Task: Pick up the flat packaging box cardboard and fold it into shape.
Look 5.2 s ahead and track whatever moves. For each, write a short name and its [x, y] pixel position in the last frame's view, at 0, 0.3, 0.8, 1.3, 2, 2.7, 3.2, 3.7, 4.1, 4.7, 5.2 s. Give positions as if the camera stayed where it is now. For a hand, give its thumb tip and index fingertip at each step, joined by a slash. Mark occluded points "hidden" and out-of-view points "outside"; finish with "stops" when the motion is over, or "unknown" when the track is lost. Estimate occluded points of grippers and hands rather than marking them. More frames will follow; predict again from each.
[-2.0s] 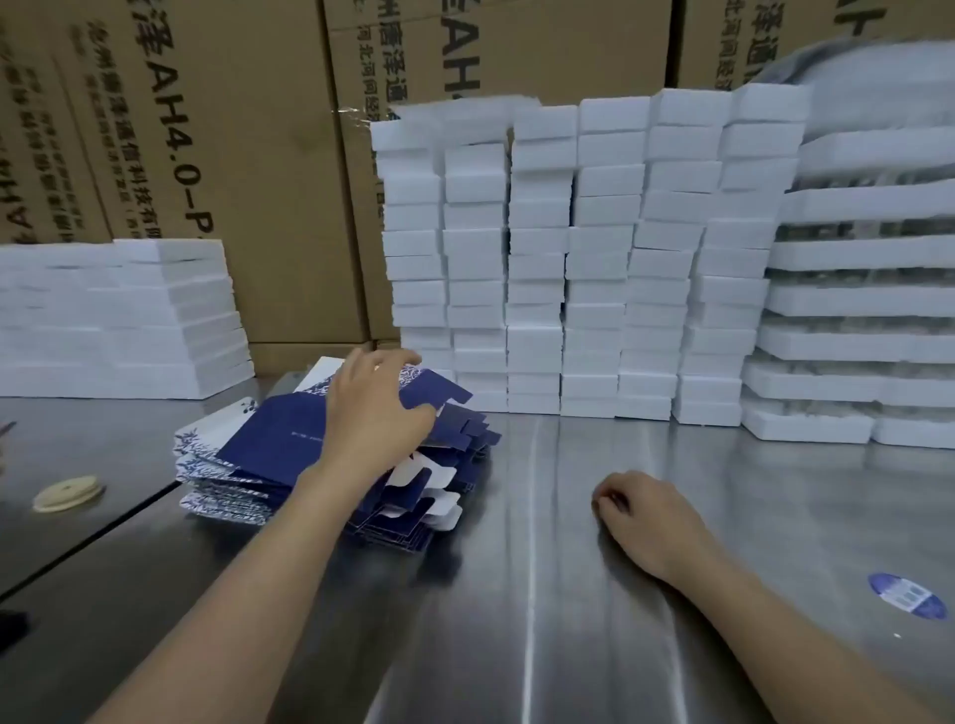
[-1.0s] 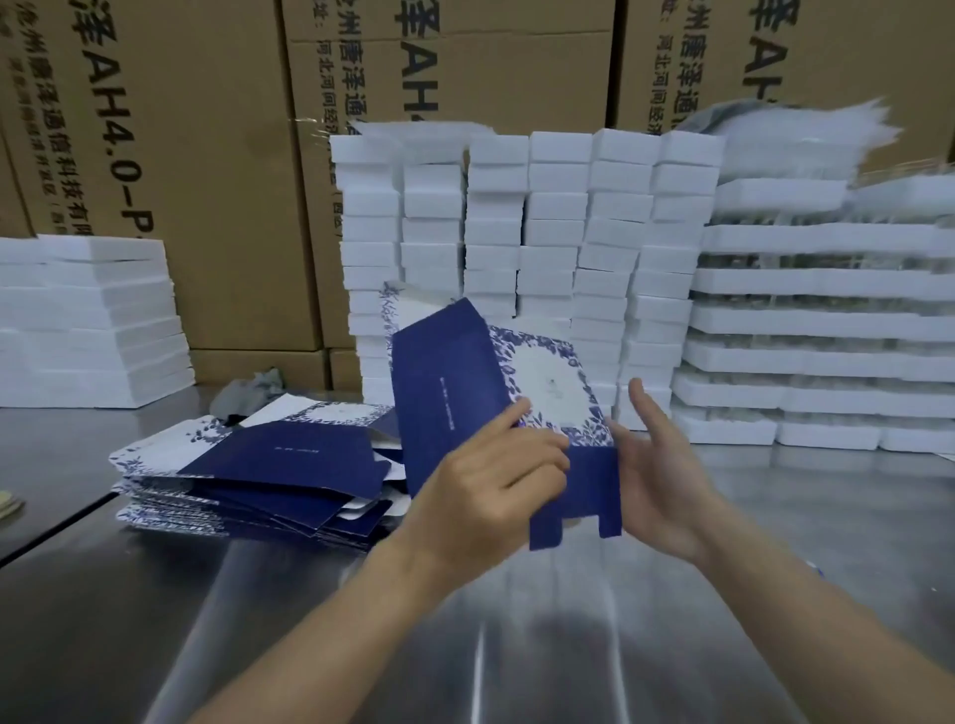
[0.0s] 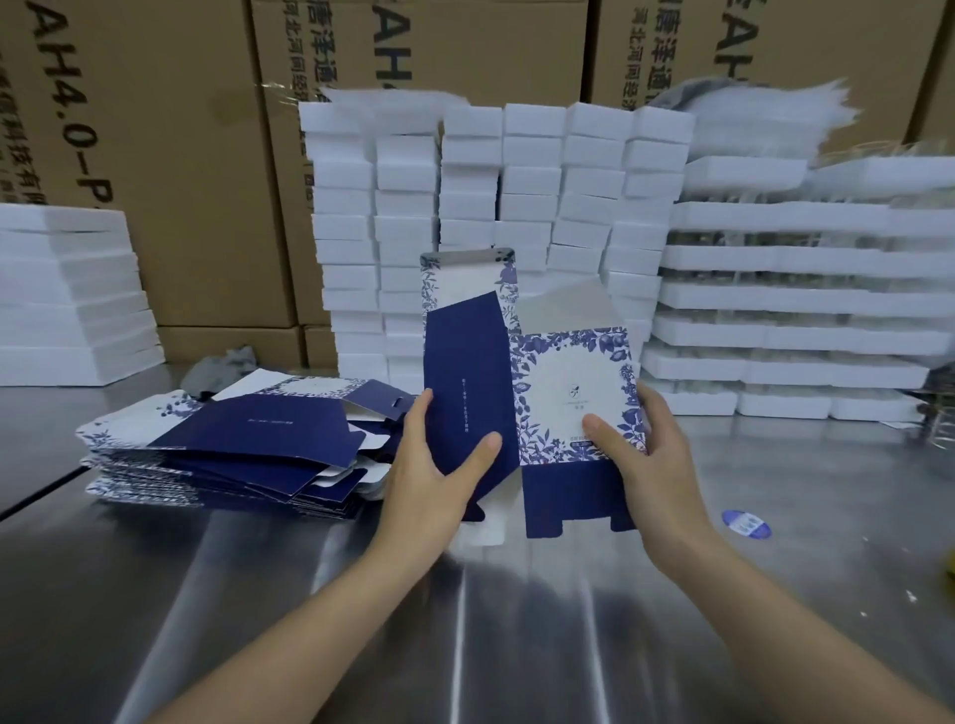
blue and white floral cardboard box: [525, 400] [540, 411] [518, 418] [530, 413] [492, 433] [481, 449] [511, 443] [524, 444] [546, 440] [548, 442] [562, 421]
left hand: [497, 437]/[431, 380] [537, 445]/[490, 374] [493, 483]/[514, 484] [498, 466]/[497, 420] [465, 449]/[470, 451] [434, 366]/[480, 405] [516, 416]/[458, 343] [443, 439]/[486, 403] [489, 450]/[537, 413] [480, 467]/[556, 423] [482, 413]/[497, 361]
right hand: [591, 413]/[613, 376] [576, 425]/[594, 364] [569, 425]/[574, 376] [580, 440]/[612, 365] [571, 416]/[531, 422] [545, 425]/[548, 379] [561, 413]/[560, 389] [600, 438]/[569, 424] [540, 462]/[584, 378] [526, 462]/[583, 359] [623, 417]/[601, 440]

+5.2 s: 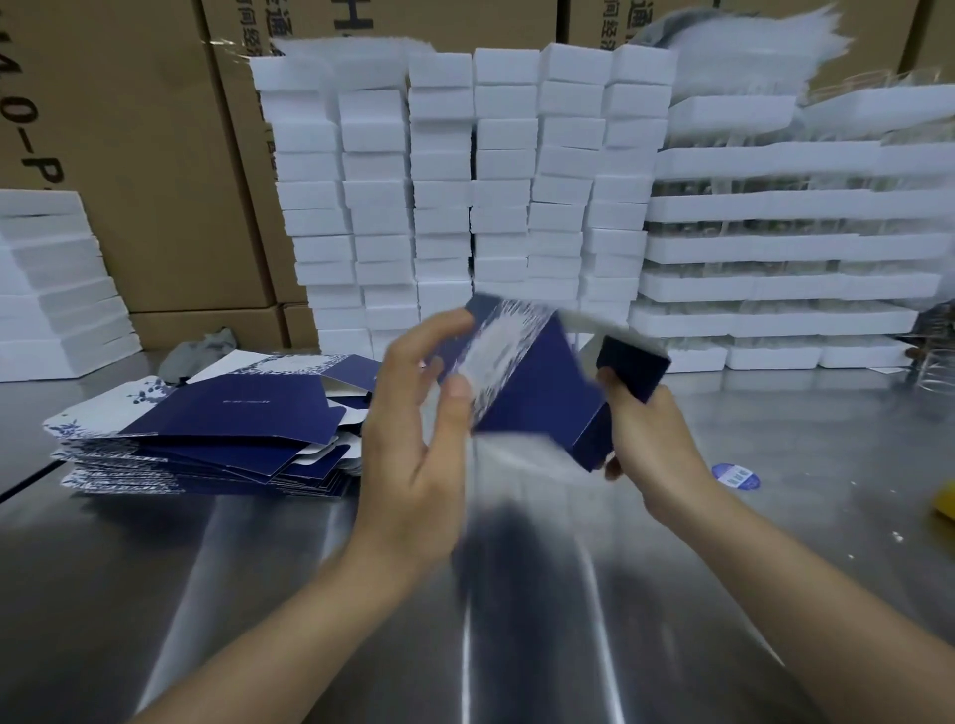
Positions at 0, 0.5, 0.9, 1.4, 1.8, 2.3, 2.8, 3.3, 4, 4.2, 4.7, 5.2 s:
blue and white floral cardboard box: [537, 381] [568, 360] [505, 383] [521, 358] [496, 382] [492, 371] [476, 366] [473, 364] [495, 360] [522, 362] [533, 359] [554, 348]
left hand: [453, 378]/[465, 321] [554, 431]/[567, 431] [468, 434]/[497, 490] [481, 432]/[513, 502] [486, 437]/[510, 487] [462, 426]/[529, 439] [465, 419]/[522, 457] [464, 424]/[477, 442] [476, 429]/[479, 470] [491, 436]/[494, 472] [520, 425]/[526, 478] [509, 444]/[503, 475]
right hand: [607, 375]/[585, 401] [569, 389]/[506, 420] [483, 457]/[507, 493] [500, 451]/[509, 490] [497, 450]/[512, 487] [522, 437]/[525, 468] [519, 439]/[516, 464] [549, 384]/[534, 424] [532, 399]/[531, 398] [542, 438]/[524, 464] [535, 408]/[514, 462] [525, 403]/[519, 445]

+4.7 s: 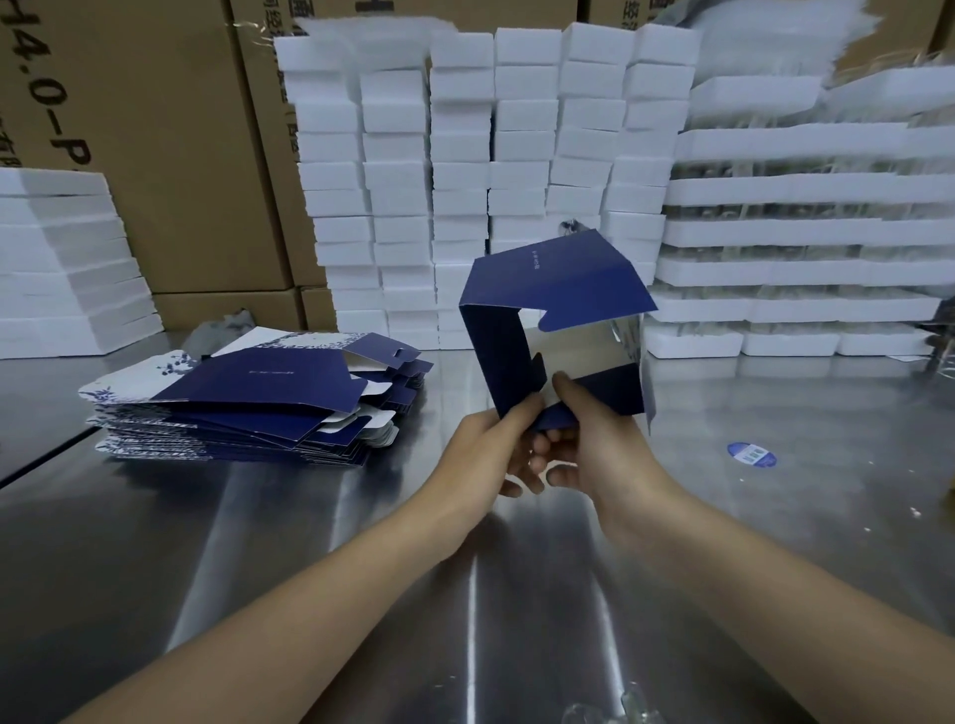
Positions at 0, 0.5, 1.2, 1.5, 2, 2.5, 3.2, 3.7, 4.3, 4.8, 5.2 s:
blue and white floral cardboard box: [555, 328] [577, 317] [569, 318] [557, 314] [547, 316] [526, 328] [531, 319] [521, 356] [552, 406] [525, 344] [502, 324]
left hand: [543, 391]/[547, 444] [531, 411]/[525, 439] [528, 407]/[521, 435] [521, 405]/[510, 433] [509, 396]/[502, 423] [508, 399]/[506, 427] [510, 394]/[527, 424] [512, 398]/[454, 306] [526, 382]/[503, 375] [474, 387]/[480, 380] [493, 386]/[500, 387]
right hand: [556, 378]/[535, 429] [547, 371]/[540, 412] [530, 410]/[550, 438] [540, 404]/[549, 432] [537, 397]/[551, 429] [541, 393]/[550, 423] [556, 387]/[556, 419] [598, 366]/[618, 390] [597, 332]/[593, 358] [528, 401]/[544, 310] [537, 380]/[531, 419]

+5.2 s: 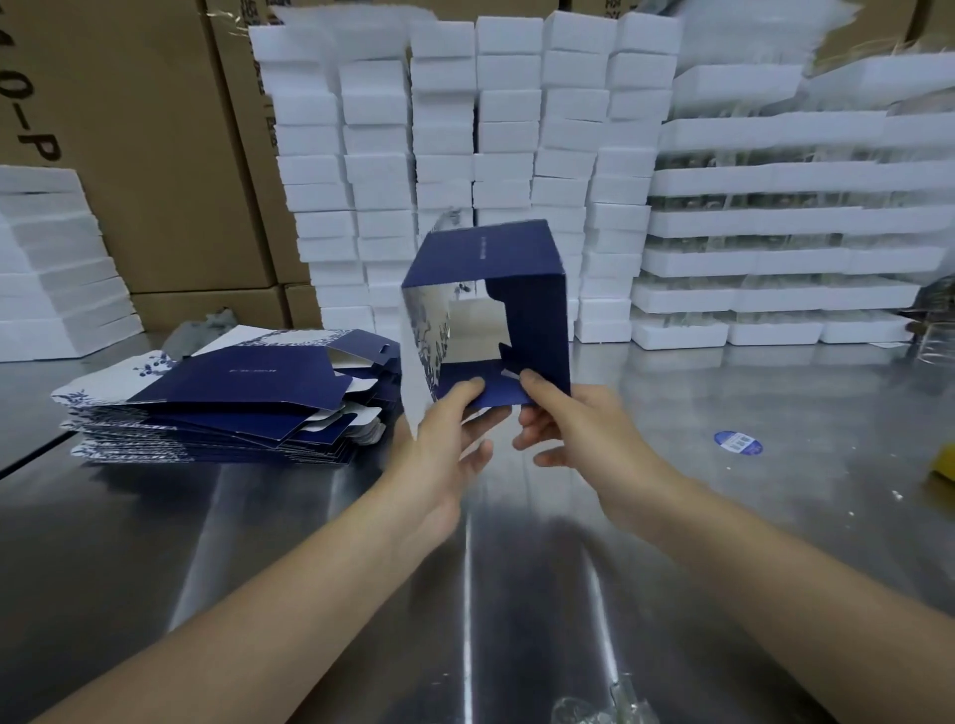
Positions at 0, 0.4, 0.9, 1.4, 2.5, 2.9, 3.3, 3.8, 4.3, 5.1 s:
blue and white floral cardboard box: [486, 316] [522, 308] [481, 310] [471, 311] [498, 308] [518, 318] [538, 349] [502, 355] [495, 367] [492, 358]
left hand: [479, 380]/[486, 381] [475, 379]/[479, 414] [450, 382]/[451, 408] [478, 378]/[479, 409] [482, 378]/[485, 410] [537, 412]/[525, 411] [509, 406]/[455, 279] [490, 417]/[469, 324] [490, 428]/[459, 332] [456, 384]/[433, 315]
right hand: [523, 372]/[517, 412] [546, 361]/[543, 396] [526, 375]/[524, 403] [526, 386]/[524, 408] [527, 376]/[531, 391] [591, 342]/[574, 329] [614, 322]/[604, 302] [555, 375]/[538, 350] [519, 432]/[520, 367] [542, 399]/[549, 321]

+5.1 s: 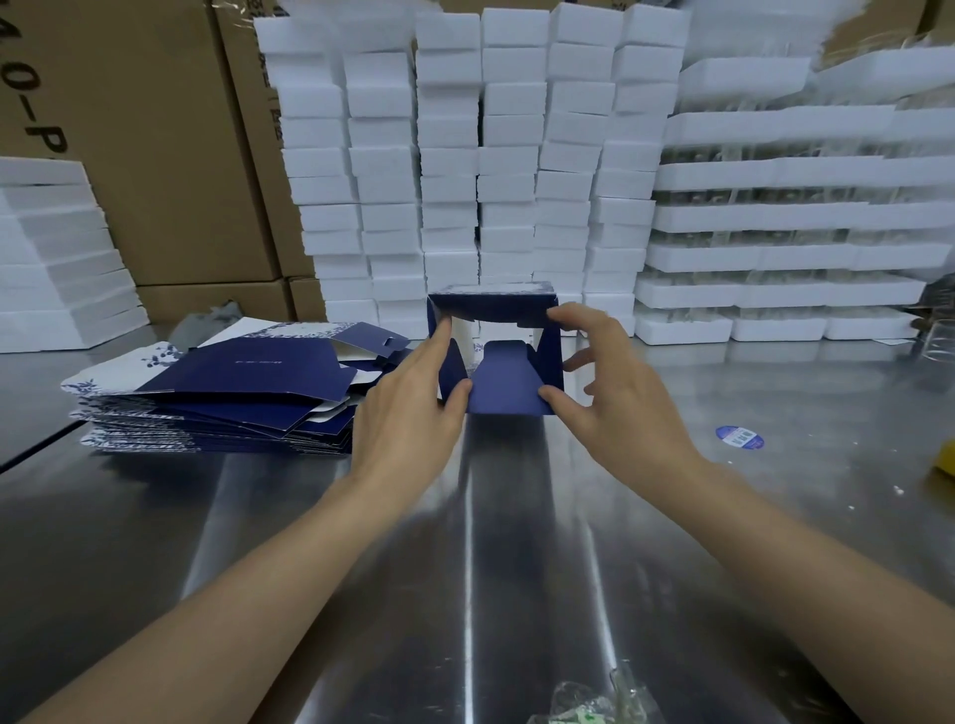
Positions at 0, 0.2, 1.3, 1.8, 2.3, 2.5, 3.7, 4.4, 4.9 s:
blue and white floral cardboard box: [495, 351] [500, 327] [531, 297] [539, 290] [524, 297] [519, 297] [535, 306] [516, 311] [512, 331]
left hand: [459, 376]/[438, 308] [466, 368]/[442, 302] [486, 372]/[526, 399] [501, 370]/[506, 402] [512, 378]/[507, 406] [510, 382]/[506, 410] [503, 386]/[503, 411] [484, 384]/[486, 397] [482, 356]/[467, 325]
right hand: [545, 393]/[553, 315] [545, 354]/[568, 356] [532, 361]/[531, 402] [521, 369]/[529, 409] [531, 348]/[524, 410] [525, 366]/[523, 416] [523, 385]/[544, 412] [555, 382]/[556, 399] [543, 376]/[546, 338]

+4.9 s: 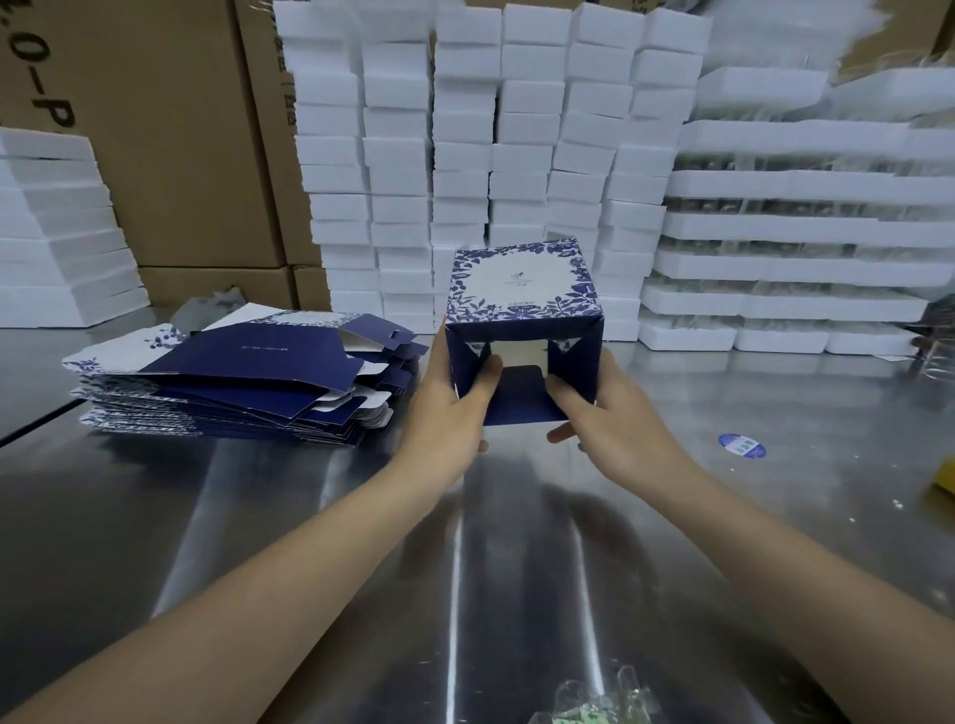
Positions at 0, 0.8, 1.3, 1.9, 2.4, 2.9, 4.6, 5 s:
blue and white floral cardboard box: [524, 328] [525, 342] [533, 360] [523, 364] [523, 361] [511, 291] [614, 391] [600, 391]
left hand: [493, 352]/[479, 321] [503, 354]/[485, 313] [510, 335]/[476, 287] [518, 367]/[507, 327] [519, 363]/[479, 301] [438, 288]/[446, 272] [608, 416]/[631, 391] [557, 390]/[574, 352]
right hand: [553, 375]/[556, 338] [551, 376]/[525, 367] [553, 345]/[564, 303] [537, 367]/[548, 316] [536, 368]/[541, 324] [607, 391]/[606, 294] unknown

